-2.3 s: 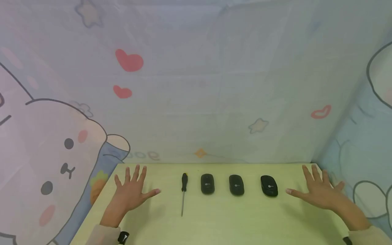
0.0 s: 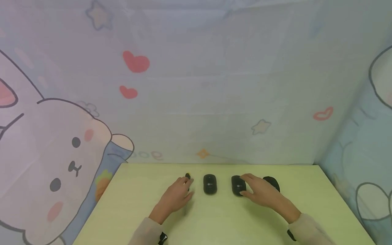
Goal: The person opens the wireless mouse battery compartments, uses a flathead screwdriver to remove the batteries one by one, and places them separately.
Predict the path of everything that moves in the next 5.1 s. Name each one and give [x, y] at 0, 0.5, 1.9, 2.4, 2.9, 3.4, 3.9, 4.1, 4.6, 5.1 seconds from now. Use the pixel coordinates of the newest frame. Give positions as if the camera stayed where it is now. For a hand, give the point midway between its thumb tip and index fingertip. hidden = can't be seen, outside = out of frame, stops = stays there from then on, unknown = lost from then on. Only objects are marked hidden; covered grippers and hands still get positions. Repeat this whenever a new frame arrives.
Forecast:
black wireless mouse: [210, 184] [210, 184] [210, 184] [210, 184] [210, 185] [210, 185] [212, 185] [213, 185] [214, 195] [214, 193]
left hand: [192, 182] [199, 181] [206, 183] [206, 182] [207, 184] [207, 183] [207, 181] [208, 182] [212, 187] [210, 181]
right hand: [236, 181] [225, 183] [211, 184] [210, 184] [211, 183] [210, 183] [211, 181] [212, 180] [214, 183] [216, 182]

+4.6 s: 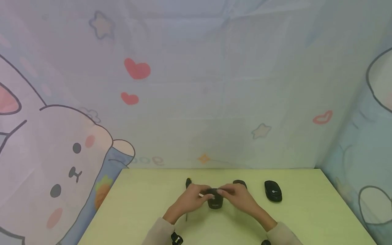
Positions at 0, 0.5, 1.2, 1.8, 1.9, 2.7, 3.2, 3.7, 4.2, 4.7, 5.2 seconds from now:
left hand: [213, 191] [211, 185] [211, 187] [211, 188] [212, 188] [216, 186] [217, 185] [217, 187] [218, 190] [218, 189] [214, 186]
right hand: [214, 187] [216, 186] [217, 193] [217, 195] [218, 194] [222, 193] [222, 192] [220, 193] [220, 195] stops

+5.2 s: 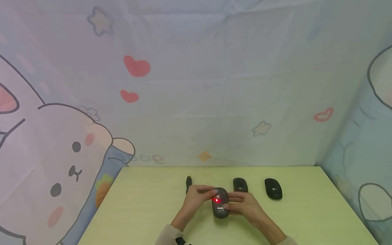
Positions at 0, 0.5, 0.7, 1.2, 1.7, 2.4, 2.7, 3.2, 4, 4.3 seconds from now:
black wireless mouse: [220, 203] [221, 205] [221, 204] [220, 207] [218, 208] [218, 212] stops
black curved battery cover: hidden hidden hidden [220, 189] [218, 188] [206, 185] [202, 183] [190, 181] [178, 181] [177, 182]
left hand: [214, 185] [215, 186] [214, 186] [213, 184] [210, 184] [199, 181] [194, 179] [184, 176] [173, 176] [172, 177]
right hand: [221, 195] [221, 196] [221, 196] [221, 198] [219, 199] [219, 203] stops

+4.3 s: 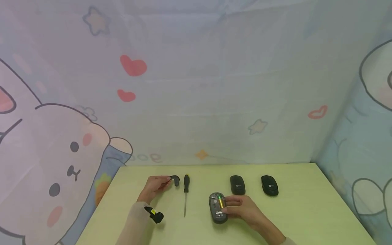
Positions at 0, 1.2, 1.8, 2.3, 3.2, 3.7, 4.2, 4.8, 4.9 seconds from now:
black and yellow screwdriver: [186, 191] [186, 191] [186, 191] [186, 191] [186, 191] [186, 191] [186, 191] [192, 176] [192, 173]
left hand: [170, 174] [167, 174] [168, 172] [179, 172] [187, 175] [187, 174] [187, 175] [187, 180] [186, 179]

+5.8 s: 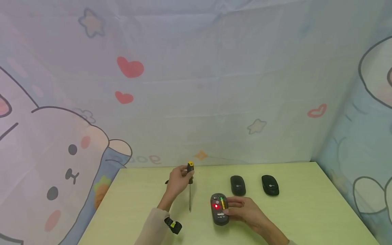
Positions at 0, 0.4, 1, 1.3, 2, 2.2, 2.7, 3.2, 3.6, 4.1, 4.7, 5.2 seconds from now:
black and yellow screwdriver: [190, 181] [193, 179] [195, 172] [200, 171] [215, 177] [215, 178] [216, 179] [217, 181] [218, 182] [221, 186] [222, 192] [219, 186]
left hand: [192, 166] [192, 163] [194, 158] [198, 157] [213, 167] [213, 168] [214, 172] [216, 173] [217, 174] [220, 181] [221, 187] [218, 179]

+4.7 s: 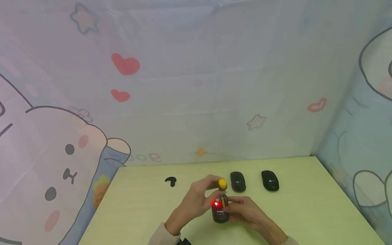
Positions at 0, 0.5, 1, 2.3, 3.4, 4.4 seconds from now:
black wireless mouse: [220, 208] [219, 208] [219, 211] [218, 215] [221, 213] [220, 217]
black and yellow screwdriver: [222, 190] [219, 184] [214, 180] [209, 171] [214, 178] [211, 175]
left hand: [221, 184] [218, 176] [211, 169] [206, 157] [212, 168] [209, 161]
right hand: [220, 198] [219, 198] [219, 200] [218, 205] [221, 202] [219, 207]

